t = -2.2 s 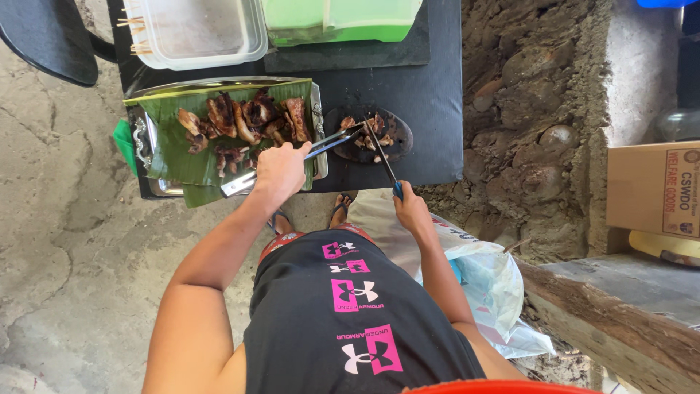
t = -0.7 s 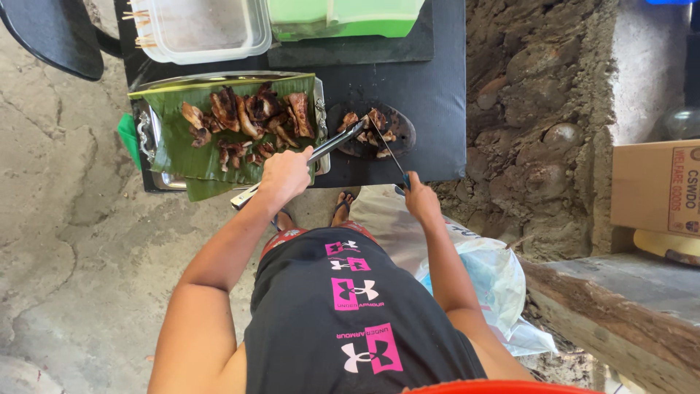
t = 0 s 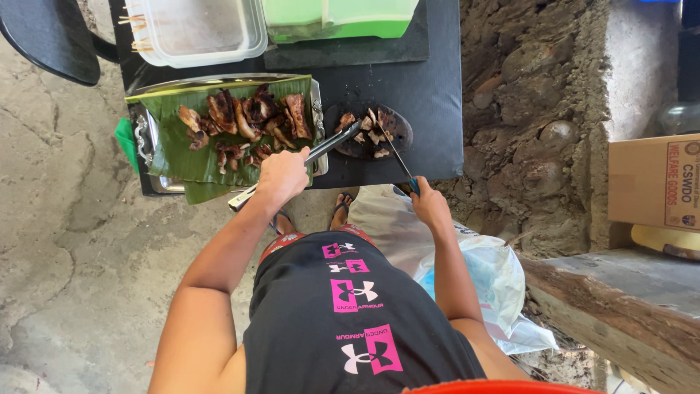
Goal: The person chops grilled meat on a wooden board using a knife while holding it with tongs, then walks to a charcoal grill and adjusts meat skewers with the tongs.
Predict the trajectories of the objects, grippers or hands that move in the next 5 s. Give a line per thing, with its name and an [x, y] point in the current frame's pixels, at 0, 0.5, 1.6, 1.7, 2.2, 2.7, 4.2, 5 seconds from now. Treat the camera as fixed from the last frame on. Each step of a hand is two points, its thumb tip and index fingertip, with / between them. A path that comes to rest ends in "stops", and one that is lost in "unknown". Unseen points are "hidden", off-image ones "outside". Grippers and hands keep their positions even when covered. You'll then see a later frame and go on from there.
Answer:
metal tongs: [301, 163] [303, 158] [303, 163] [302, 164] [294, 168] [290, 171] [282, 176] [262, 188]
blue-handled knife: [396, 153] [385, 157] [416, 130] [414, 129] [392, 123] [419, 83] [367, 154] [362, 110]
left hand: [302, 169]/[307, 151] [301, 165]/[310, 149] [302, 170]/[309, 150] [302, 171]/[308, 151] [293, 175]/[297, 155] [291, 182]/[288, 157] [284, 187]/[282, 160] [261, 221]/[247, 194]
right hand: [413, 193]/[418, 178] [395, 194]/[399, 182] [403, 177]/[414, 176] [394, 173]/[405, 170] [383, 166]/[394, 163] [399, 130]/[410, 128] [377, 184]/[387, 184] [371, 149]/[374, 161]

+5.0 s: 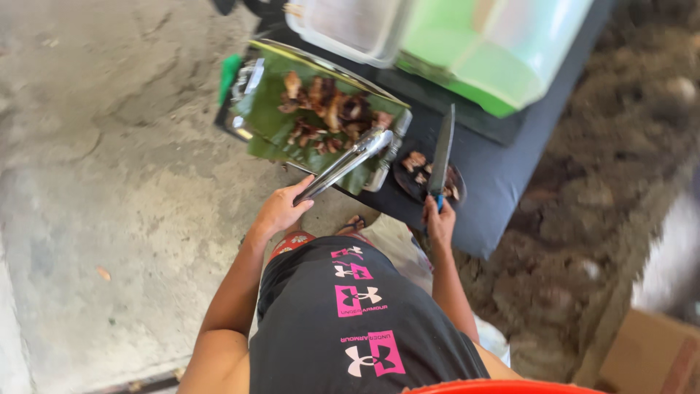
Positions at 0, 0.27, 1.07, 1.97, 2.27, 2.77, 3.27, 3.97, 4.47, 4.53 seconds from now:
metal tongs: [328, 177] [316, 166] [315, 114] [426, 205] [414, 239] [437, 227] [452, 222] [456, 224] [464, 226] [466, 226]
blue-handled knife: [442, 160] [378, 146] [302, 130] [321, 144] [326, 143] [329, 164] [328, 180] [328, 184] [350, 195] [351, 194]
left hand: [312, 204]/[312, 175] [306, 200]/[304, 182] [293, 146]/[296, 136] [322, 149]/[323, 154] [325, 149]/[329, 152] [328, 172]/[329, 176] [327, 186]/[329, 190] [329, 188]/[330, 192] [351, 199]/[351, 200] [352, 198]/[352, 198]
right hand: [431, 196]/[427, 206] [382, 175]/[370, 179] [316, 171]/[315, 172] [399, 248]/[428, 245] [406, 269]/[437, 263] [437, 256]/[459, 242] [457, 255]/[474, 239] [462, 256]/[478, 240] [469, 262]/[481, 249] [472, 263]/[484, 252]

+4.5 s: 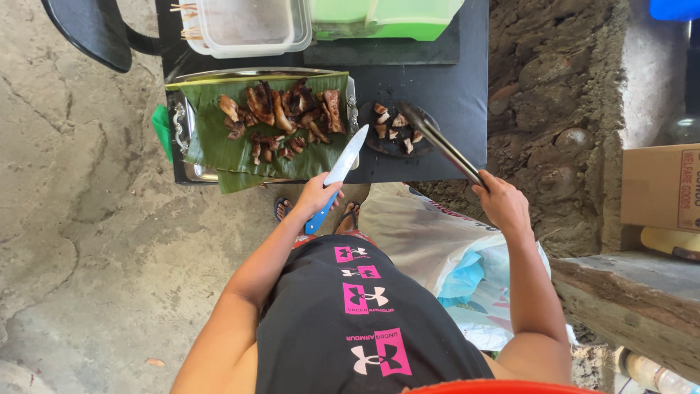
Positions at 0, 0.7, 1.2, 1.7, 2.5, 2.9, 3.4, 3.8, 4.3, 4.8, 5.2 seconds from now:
metal tongs: [454, 155] [481, 109] [459, 100] [463, 97] [471, 105] [476, 114] [487, 110] [366, 106] [328, 124] [330, 116] [403, 117]
blue-handled knife: [337, 180] [374, 100] [388, 92] [384, 96] [389, 100] [389, 103] [345, 113] [218, 168] [193, 157] [190, 155] [281, 159]
dark oval wooden chopping board: [400, 128] [400, 131] [402, 131] [400, 131] [403, 134] [402, 141] [390, 152] [295, 170] [273, 169] [270, 166] [342, 166]
chopped grilled meat pieces: [396, 125] [396, 125] [408, 125] [404, 125] [405, 129] [405, 136] [390, 146] [292, 164] [267, 156] [277, 145] [277, 145]
left hand: [339, 183]/[340, 183] [374, 122]/[373, 121] [387, 120]/[383, 106] [375, 119]/[377, 115] [386, 127]/[381, 114] [381, 126]/[380, 118] [345, 138]/[344, 134] [249, 182]/[239, 168] [213, 171]/[205, 174] [212, 169]/[204, 171] [295, 181]/[281, 181]
right hand: [475, 186]/[482, 170] [442, 140]/[452, 132] [439, 139]/[447, 136] [437, 141]/[446, 134] [435, 145]/[448, 141] [438, 146]/[445, 142] [433, 155]/[444, 153] [336, 165]/[345, 158] [305, 149]/[310, 153] [307, 146]/[311, 152] [373, 161]/[379, 162]

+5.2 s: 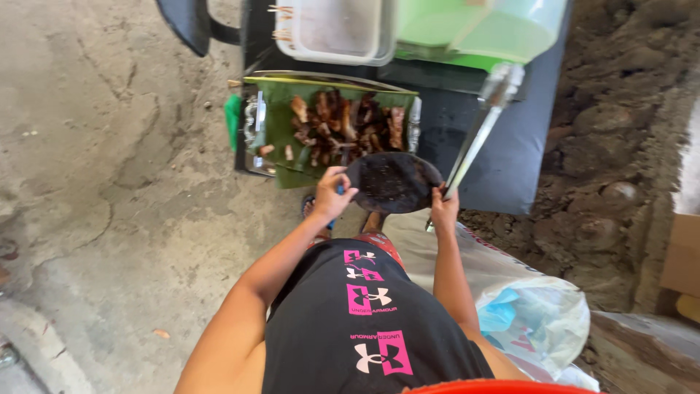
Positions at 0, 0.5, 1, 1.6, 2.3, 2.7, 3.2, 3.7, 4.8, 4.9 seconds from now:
metal tongs: [470, 148] [580, 137] [593, 123] [597, 132] [453, 137] [327, 230] [194, 393] outside outside outside
blue-handled knife: [342, 166] [452, 144] [459, 140] [484, 146] [476, 150] [476, 150] [476, 150] hidden hidden hidden
dark oval wooden chopping board: [395, 182] [482, 167] [477, 154] [477, 154] [477, 154] [477, 154] [477, 154] hidden hidden hidden
left hand: [355, 190]/[344, 188] [455, 176]/[446, 172] [456, 164]/[448, 152] [472, 165]/[478, 139] [427, 194]/[424, 191] [371, 216]/[371, 198] [214, 373]/[223, 346] outside outside outside
right hand: [432, 184]/[436, 186] [528, 161]/[538, 150] [539, 155]/[544, 157] [563, 170]/[553, 164] [480, 178]/[477, 168] [386, 239]/[373, 225] [253, 367]/[257, 354] outside outside outside

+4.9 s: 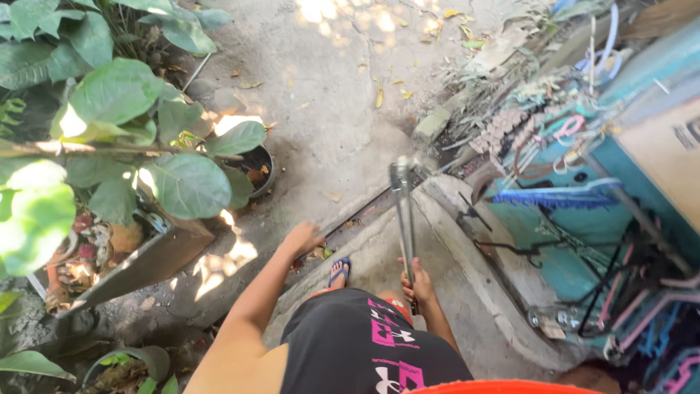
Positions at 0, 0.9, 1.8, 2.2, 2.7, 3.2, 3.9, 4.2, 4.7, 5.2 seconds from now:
metal tongs: [406, 235] [356, 57] outside outside outside outside outside outside outside outside
left hand: [327, 238]/[322, 229] [319, 97]/[319, 100] outside outside outside outside outside outside outside outside
right hand: [415, 258]/[397, 261] [377, 64]/[365, 83] outside outside outside outside outside outside outside outside

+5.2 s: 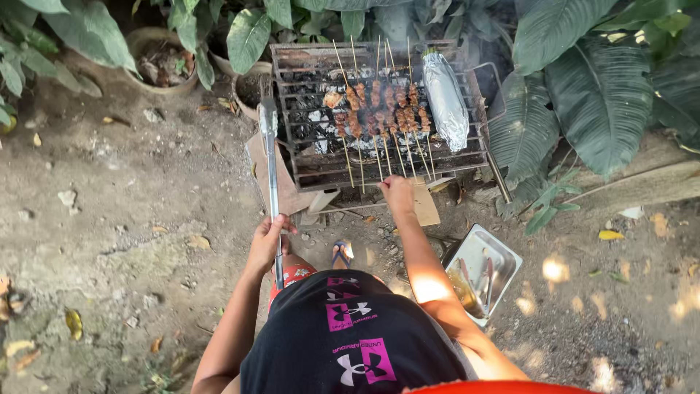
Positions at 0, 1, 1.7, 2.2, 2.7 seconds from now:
metal tongs: [272, 186] [305, 196] [315, 195] [319, 197] [322, 200]
left hand: [279, 217]/[286, 221] [316, 221]/[319, 225] [323, 222]/[326, 226] [328, 224]/[330, 227] [330, 224]/[331, 228]
right hand: [378, 182]/[385, 182] [389, 188]/[395, 181] [393, 187]/[399, 180] [409, 180]/[410, 178] [414, 179]/[417, 184]

